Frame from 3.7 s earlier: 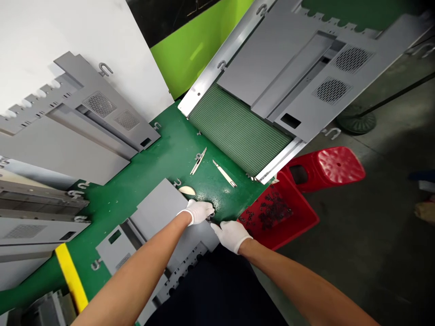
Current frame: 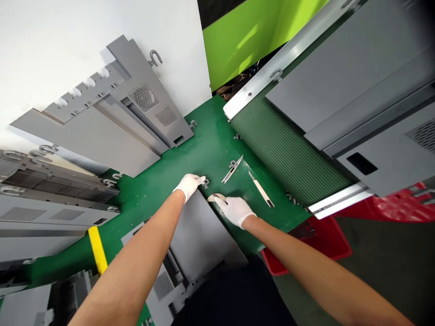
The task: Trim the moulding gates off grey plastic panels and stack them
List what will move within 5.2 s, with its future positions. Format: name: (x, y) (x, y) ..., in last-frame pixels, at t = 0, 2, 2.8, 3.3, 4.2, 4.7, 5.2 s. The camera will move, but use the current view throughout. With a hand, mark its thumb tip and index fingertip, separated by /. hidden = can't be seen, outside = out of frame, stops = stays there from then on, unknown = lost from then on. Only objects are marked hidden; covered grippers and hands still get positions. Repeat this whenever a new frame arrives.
grey plastic panel with vents: (186, 254) (175, 284) (184, 281) (183, 283) (181, 280) stops
red and black cutting pliers: (221, 200) (258, 267) (244, 260) (242, 256) (238, 253) (271, 263) (259, 259)
left hand: (206, 177)/(203, 185) (205, 239)/(204, 233) (242, 241)/(229, 242) (243, 243)/(229, 243) (243, 242)/(228, 240) (268, 239)/(263, 238) (197, 190)/(191, 197)
right hand: (217, 199)/(222, 209) (253, 271)/(256, 276) (241, 263)/(246, 264) (240, 259)/(247, 264) (235, 255)/(244, 256) (268, 257)/(268, 275) (254, 257)/(256, 271)

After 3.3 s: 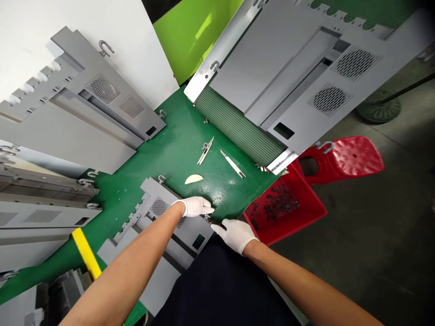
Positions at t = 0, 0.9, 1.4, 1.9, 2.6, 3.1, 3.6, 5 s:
grey plastic panel with vents: (158, 249) (156, 247) (151, 245) (154, 248) (152, 235) (156, 237) (158, 238) (171, 218)
red and black cutting pliers: (217, 224) (214, 222) (241, 223) (229, 222) (172, 191) (172, 191) (174, 190) (234, 211)
left hand: (215, 212)/(204, 215) (216, 212)/(204, 213) (231, 200)/(231, 204) (170, 174)/(167, 183) (168, 172)/(166, 182) (168, 173)/(166, 182) (168, 173)/(166, 182) (191, 164)/(178, 169)
right hand: (214, 226)/(224, 232) (210, 223)/(222, 226) (238, 218)/(241, 235) (224, 220)/(228, 233) (164, 190)/(177, 197) (162, 188)/(177, 196) (166, 192)/(177, 194) (234, 209)/(233, 222)

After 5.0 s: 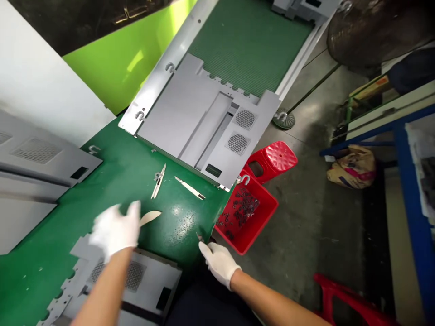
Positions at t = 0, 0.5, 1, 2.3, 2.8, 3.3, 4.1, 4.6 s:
grey plastic panel with vents: (122, 294) outside hidden hidden hidden hidden hidden hidden
red and black cutting pliers: (204, 243) (185, 242) stops
white utility knife: (190, 188) (190, 188) (176, 198) hidden hidden hidden hidden hidden
right hand: (202, 244)/(204, 258) (178, 223)/(187, 215) (174, 212)/(173, 214) unknown

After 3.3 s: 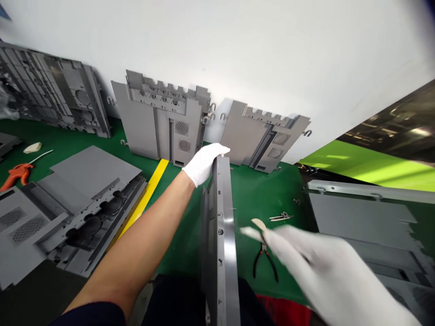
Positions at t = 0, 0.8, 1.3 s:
grey plastic panel with vents: (222, 243) (220, 227) (220, 231)
white utility knife: (257, 235) (228, 162) (229, 165)
right hand: (264, 248)/(278, 271) (227, 160)/(244, 172) (229, 163)/(245, 175)

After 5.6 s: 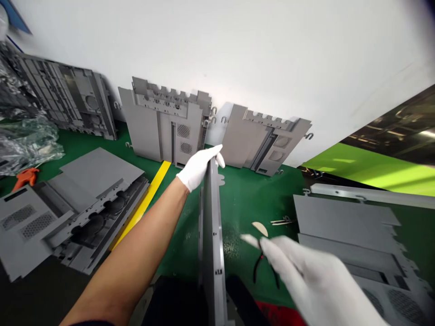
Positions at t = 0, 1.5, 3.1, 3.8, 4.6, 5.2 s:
grey plastic panel with vents: (213, 243) (216, 243) hidden (118, 180) stops
white utility knife: (256, 243) (220, 173) hidden hidden hidden hidden
right hand: (263, 251)/(277, 279) (218, 170)/(235, 181) unknown

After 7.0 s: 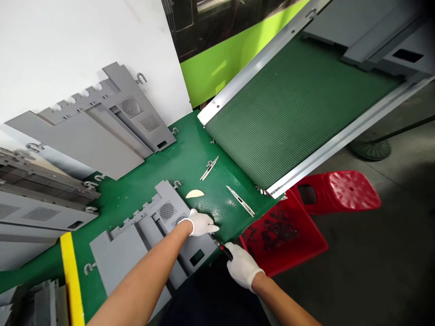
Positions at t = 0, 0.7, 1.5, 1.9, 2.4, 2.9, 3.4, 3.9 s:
grey plastic panel with vents: (151, 244) (157, 245) (152, 252) (152, 250) (151, 251) (153, 250) (164, 242) (162, 260)
red and black cutting pliers: (224, 249) (220, 244) (220, 243) (221, 244) (219, 241) (217, 237) (261, 266) (216, 228)
left hand: (220, 228)/(206, 232) (221, 227)/(208, 233) (220, 227)/(207, 231) (219, 227)/(207, 231) (219, 226)/(208, 230) (219, 219)/(210, 224) (192, 171)/(184, 170) (184, 192)/(176, 200)
right hand: (232, 261)/(223, 249) (220, 251)/(225, 250) (220, 247)/(226, 247) (222, 249)/(224, 254) (215, 241)/(223, 252) (218, 241)/(225, 247) (264, 255)/(253, 266) (212, 227)/(214, 240)

